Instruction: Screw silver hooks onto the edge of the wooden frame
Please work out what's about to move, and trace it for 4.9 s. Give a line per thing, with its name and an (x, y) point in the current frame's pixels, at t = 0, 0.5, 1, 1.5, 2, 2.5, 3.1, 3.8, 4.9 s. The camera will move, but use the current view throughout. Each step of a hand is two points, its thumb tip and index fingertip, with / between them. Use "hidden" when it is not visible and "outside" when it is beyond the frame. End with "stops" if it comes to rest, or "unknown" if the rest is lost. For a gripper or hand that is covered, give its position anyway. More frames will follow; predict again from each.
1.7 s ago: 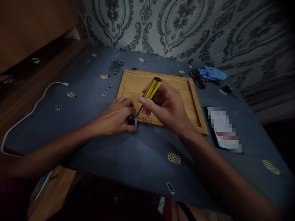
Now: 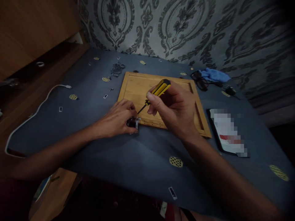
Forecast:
yellow and black screwdriver: (154, 95) (155, 96) (153, 97) (150, 99) (149, 100) (149, 99) (155, 95) (150, 99) (150, 101)
right hand: (141, 96)/(151, 100) (142, 96)/(153, 100) (140, 98)/(151, 101) (140, 105)/(143, 103) (142, 105)/(140, 103) (141, 105)/(142, 102) (141, 99)/(155, 100) (136, 105)/(151, 103) (136, 109)/(144, 106)

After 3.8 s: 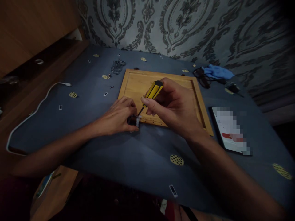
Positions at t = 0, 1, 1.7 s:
yellow and black screwdriver: (151, 96) (151, 98) (156, 92)
right hand: (137, 102)/(152, 100) (136, 106)/(144, 103) (139, 97)/(152, 96)

